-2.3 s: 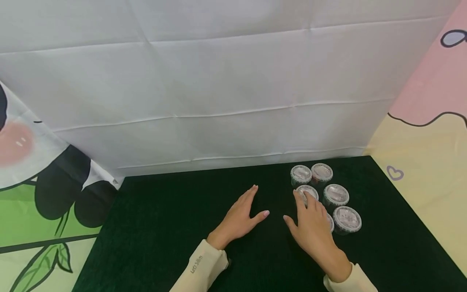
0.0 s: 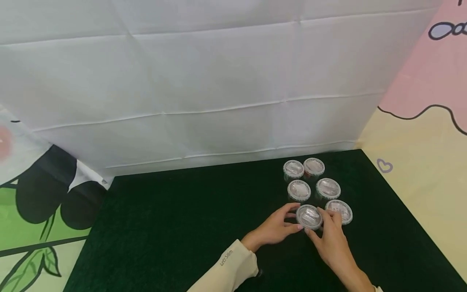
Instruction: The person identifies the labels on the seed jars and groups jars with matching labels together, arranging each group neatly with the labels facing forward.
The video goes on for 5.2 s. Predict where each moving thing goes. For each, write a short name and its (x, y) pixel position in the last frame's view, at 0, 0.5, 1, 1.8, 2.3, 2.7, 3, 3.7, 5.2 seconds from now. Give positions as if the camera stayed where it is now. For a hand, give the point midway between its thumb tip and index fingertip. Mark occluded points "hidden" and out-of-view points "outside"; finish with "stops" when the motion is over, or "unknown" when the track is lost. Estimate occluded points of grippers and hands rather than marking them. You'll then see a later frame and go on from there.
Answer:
seed jar with purple label: (309, 219) (303, 220) (286, 218) (261, 210) (250, 203) (247, 202) (246, 202) (244, 203) (241, 203)
left hand: (294, 214) (288, 212) (272, 206) (252, 199) (240, 193) (237, 193) (235, 193) (234, 193) (230, 192)
right hand: (305, 219) (299, 218) (284, 213) (262, 201) (255, 196) (249, 195) (248, 194) (247, 193) (244, 192)

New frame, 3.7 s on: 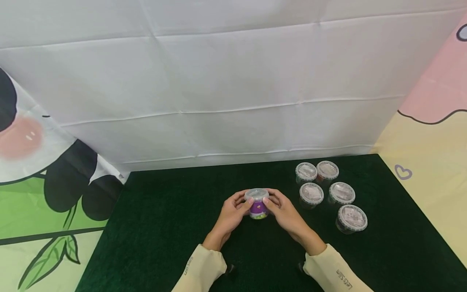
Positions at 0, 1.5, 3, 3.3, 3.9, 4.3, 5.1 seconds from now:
seed jar with purple label: (257, 204) (254, 203) (251, 203) (251, 203) (251, 204) (247, 204) (233, 201)
left hand: (245, 193) (241, 192) (239, 193) (237, 193) (237, 193) (234, 193) (221, 191)
right hand: (258, 194) (256, 192) (251, 192) (251, 192) (252, 191) (246, 193) (233, 190)

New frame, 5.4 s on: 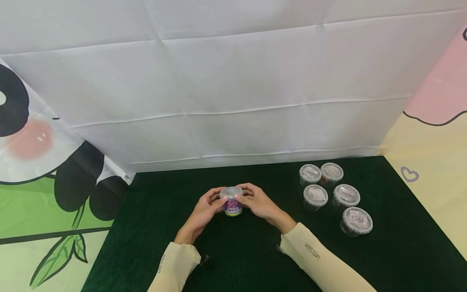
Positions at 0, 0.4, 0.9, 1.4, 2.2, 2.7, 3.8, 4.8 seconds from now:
seed jar with purple label: (232, 201) (226, 199) (217, 197) (210, 194) (202, 189) stops
left hand: (219, 191) (213, 190) (203, 190) (196, 187) (189, 185) (187, 184) (187, 187) (180, 186)
right hand: (231, 191) (224, 190) (215, 189) (207, 186) (199, 184) (196, 183) (196, 185) (205, 182)

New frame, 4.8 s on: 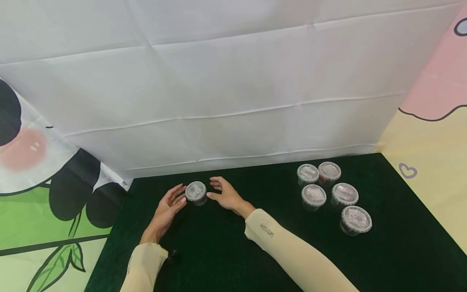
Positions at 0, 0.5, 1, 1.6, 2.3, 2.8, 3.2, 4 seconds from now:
left hand: (178, 190) (172, 188) (180, 187) (200, 191) (220, 198) (235, 200) (243, 202) (261, 208)
right hand: (203, 186) (217, 182) (229, 182) (242, 183) (254, 187) (266, 193) (276, 196) (294, 199)

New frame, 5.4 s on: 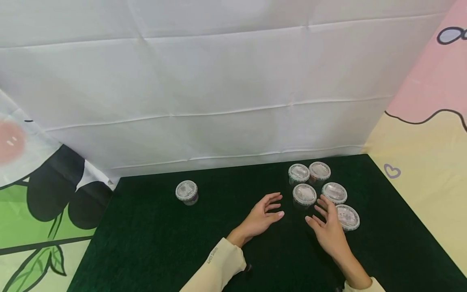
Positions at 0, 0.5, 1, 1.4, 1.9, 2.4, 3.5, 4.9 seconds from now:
seed jar with red label: (304, 196) (304, 196) (304, 196) (304, 196) (304, 198) (303, 200) (274, 215) (262, 215)
left hand: (275, 201) (281, 198) (285, 196) (289, 197) (291, 200) (288, 201) (263, 204) (249, 204)
right hand: (307, 205) (305, 204) (303, 202) (303, 200) (303, 199) (300, 198) (273, 207) (264, 204)

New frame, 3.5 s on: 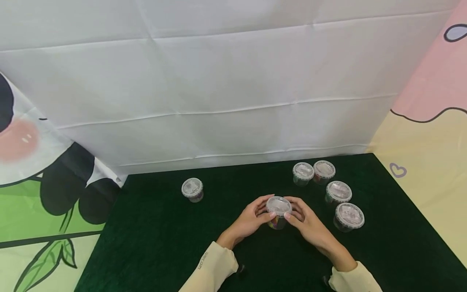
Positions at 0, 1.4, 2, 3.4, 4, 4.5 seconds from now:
seed jar with red label: (278, 212) (266, 212) (264, 211) (258, 212) (256, 211) (253, 209)
left hand: (267, 202) (253, 201) (252, 200) (244, 200) stops
right hand: (278, 204) (268, 202) (266, 201) (257, 200) (258, 198) (253, 198)

